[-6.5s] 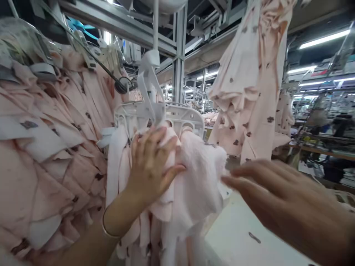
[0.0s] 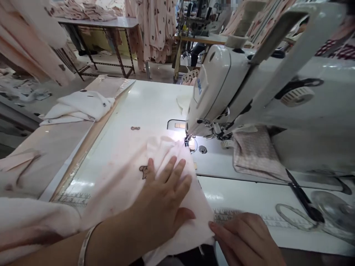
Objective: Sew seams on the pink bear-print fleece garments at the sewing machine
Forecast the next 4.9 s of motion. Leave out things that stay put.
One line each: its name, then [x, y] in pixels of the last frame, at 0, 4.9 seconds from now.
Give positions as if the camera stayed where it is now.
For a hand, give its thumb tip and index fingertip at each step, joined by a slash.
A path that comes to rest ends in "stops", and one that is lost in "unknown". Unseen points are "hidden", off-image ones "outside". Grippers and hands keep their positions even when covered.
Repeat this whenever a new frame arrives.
left hand: [196, 211]/[193, 178] [185, 161]/[181, 157]

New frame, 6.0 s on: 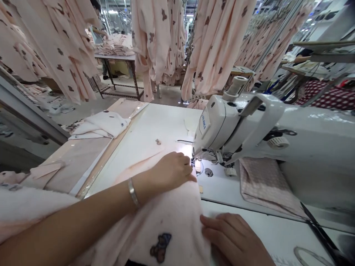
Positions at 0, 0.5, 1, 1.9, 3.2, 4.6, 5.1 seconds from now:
pink bear-print fleece garment piece: [161, 214] [147, 203] [148, 193] [138, 234] [127, 236] outside hidden
left hand: [202, 188]/[188, 182] [205, 255]/[200, 236] [188, 195]/[188, 184] unknown
right hand: [212, 237]/[204, 232] [220, 251]/[204, 238] [201, 187]/[193, 182] [201, 253]/[190, 239] outside/[204, 217] [264, 221]/[242, 211] unknown

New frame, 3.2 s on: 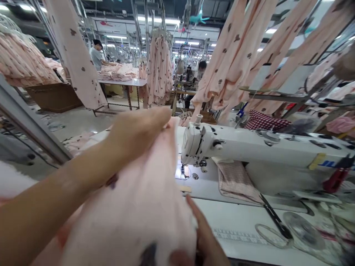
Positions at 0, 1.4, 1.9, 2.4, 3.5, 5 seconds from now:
pink bear-print fleece garment piece: [144, 207] [163, 224] [161, 253] [139, 219] [146, 202] [148, 196]
left hand: [161, 128]/[158, 128] [171, 188]/[183, 180] [184, 185]/[188, 190] [161, 139]/[160, 140] [178, 183]/[176, 185] [182, 185]/[184, 175]
right hand: [179, 238]/[189, 196] [215, 186]/[208, 188] unknown

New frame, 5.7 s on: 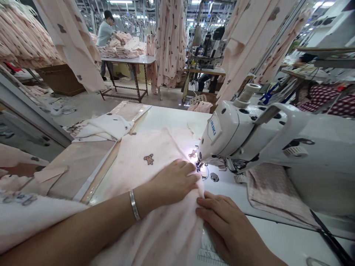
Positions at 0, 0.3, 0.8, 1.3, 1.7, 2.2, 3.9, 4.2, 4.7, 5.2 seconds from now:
pink bear-print fleece garment piece: [153, 196] [151, 200] [146, 209] [148, 207] [149, 205] [154, 195] [161, 167] [139, 165] [130, 185] [132, 185]
left hand: [197, 184]/[199, 178] [195, 190]/[199, 183] [192, 190]/[194, 187] [191, 187]/[195, 190] [194, 198]/[200, 187] [196, 185]/[199, 177] [202, 194]/[211, 188] [153, 190]/[161, 175] [160, 196]/[166, 176] [175, 181]/[173, 185]
right hand: [211, 217]/[197, 212] [214, 224]/[200, 221] [209, 260]/[193, 253] [212, 258]/[195, 251] [212, 231]/[198, 232] [212, 213]/[198, 214] [131, 191]/[128, 169] [154, 157]/[154, 142] [179, 212]/[174, 193] [180, 210]/[177, 190]

